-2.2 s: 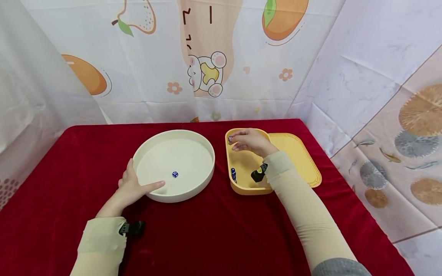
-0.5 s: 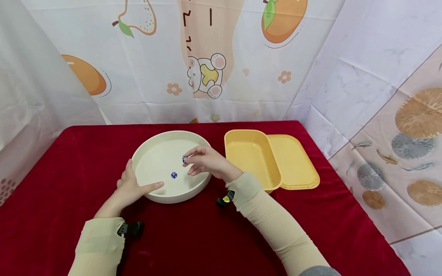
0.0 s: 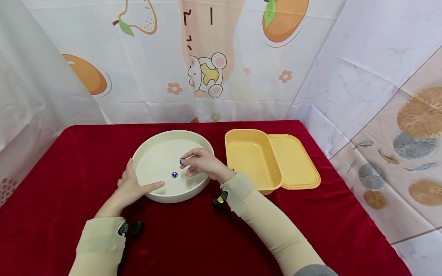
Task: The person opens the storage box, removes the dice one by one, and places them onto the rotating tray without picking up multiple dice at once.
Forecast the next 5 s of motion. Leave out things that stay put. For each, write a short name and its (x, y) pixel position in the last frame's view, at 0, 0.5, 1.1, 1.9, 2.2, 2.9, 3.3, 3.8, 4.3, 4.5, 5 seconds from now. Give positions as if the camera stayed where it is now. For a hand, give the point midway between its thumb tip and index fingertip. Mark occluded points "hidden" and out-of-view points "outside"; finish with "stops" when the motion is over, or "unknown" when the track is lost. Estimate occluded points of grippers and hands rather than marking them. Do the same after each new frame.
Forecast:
right hand: (178, 162) (175, 163) (175, 162) (175, 163) (175, 162) (173, 157) (180, 151) (198, 153) (213, 157) (218, 156) (224, 158)

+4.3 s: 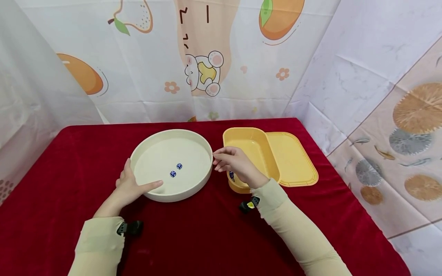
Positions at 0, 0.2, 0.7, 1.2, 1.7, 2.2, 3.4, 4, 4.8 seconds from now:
blue die with white pips: (231, 173) (231, 173) (231, 173) (231, 173) (231, 173) (231, 173) (231, 171) (231, 171) (230, 163)
right hand: (211, 156) (216, 155) (222, 156) (225, 157) (227, 162) (228, 165) (228, 172) (228, 173) (227, 163)

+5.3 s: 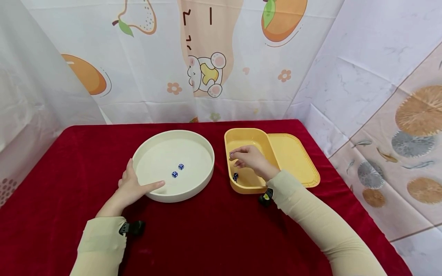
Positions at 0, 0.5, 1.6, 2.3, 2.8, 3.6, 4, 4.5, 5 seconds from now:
blue die with white pips: (231, 156) (225, 148) (195, 148) (187, 146) (182, 152) (183, 160) stops
right hand: (228, 156) (221, 148) (191, 149) (182, 145) (177, 153) (177, 156) (176, 159) (177, 157) (180, 152)

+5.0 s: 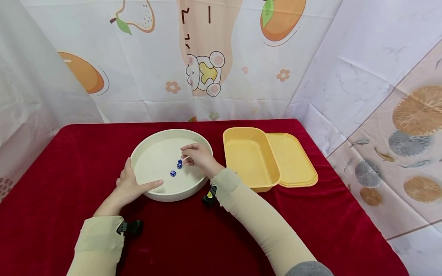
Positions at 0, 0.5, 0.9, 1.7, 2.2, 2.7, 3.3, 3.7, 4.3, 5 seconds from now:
right hand: (178, 151) (184, 149) (197, 145) (230, 152) (233, 162) (232, 169) (233, 176) (232, 178) (232, 177) (232, 172)

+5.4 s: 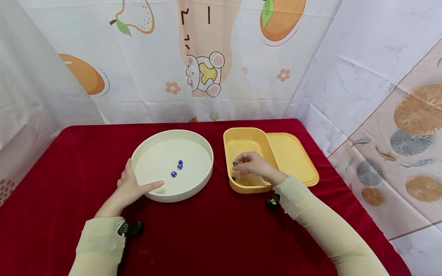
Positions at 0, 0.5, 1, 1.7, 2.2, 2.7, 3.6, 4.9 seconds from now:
blue die with white pips: (235, 164) (226, 162) (211, 163) (188, 167) (177, 170) (172, 170) (171, 176) (169, 179)
right hand: (232, 167) (222, 165) (206, 166) (183, 170) (171, 173) (166, 175) (166, 182) (165, 178)

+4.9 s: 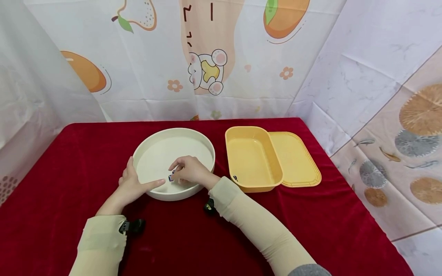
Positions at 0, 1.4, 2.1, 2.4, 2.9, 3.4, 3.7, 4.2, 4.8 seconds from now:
right hand: (166, 176) (204, 160) (223, 162) (230, 160) (234, 161) (234, 163) (234, 165) (232, 170) (232, 172)

